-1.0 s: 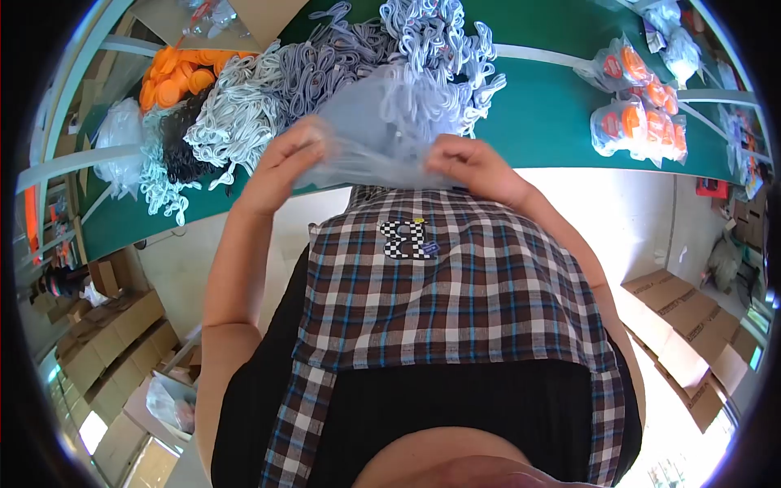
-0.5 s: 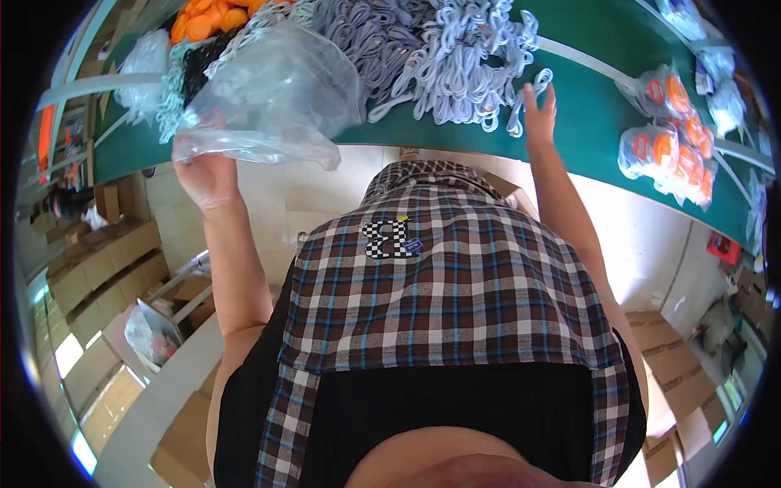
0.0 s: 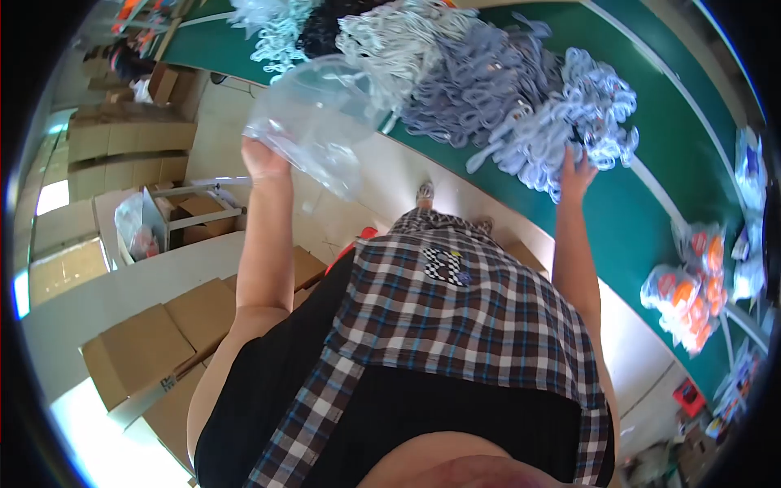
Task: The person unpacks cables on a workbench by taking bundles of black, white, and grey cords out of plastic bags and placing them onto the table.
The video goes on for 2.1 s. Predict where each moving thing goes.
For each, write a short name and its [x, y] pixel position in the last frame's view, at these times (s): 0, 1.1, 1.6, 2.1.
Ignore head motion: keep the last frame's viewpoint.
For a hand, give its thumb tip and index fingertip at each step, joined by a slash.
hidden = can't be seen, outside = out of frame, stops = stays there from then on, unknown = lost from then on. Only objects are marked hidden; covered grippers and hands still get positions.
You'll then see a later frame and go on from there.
clear empty plastic bag: [317, 120] [225, 84] [205, 68] [220, 26]
bunch of crumpled clear plastic bags: [256, 12] [256, 12] [256, 12] outside
left hand: [252, 126]/[258, 118] [226, 87]/[233, 81] [203, 68]/[208, 66] [217, 27]/[227, 23]
right hand: [565, 152]/[583, 154] [228, 66]/[232, 49] [248, 13]/outside [228, 12]/[227, 10]

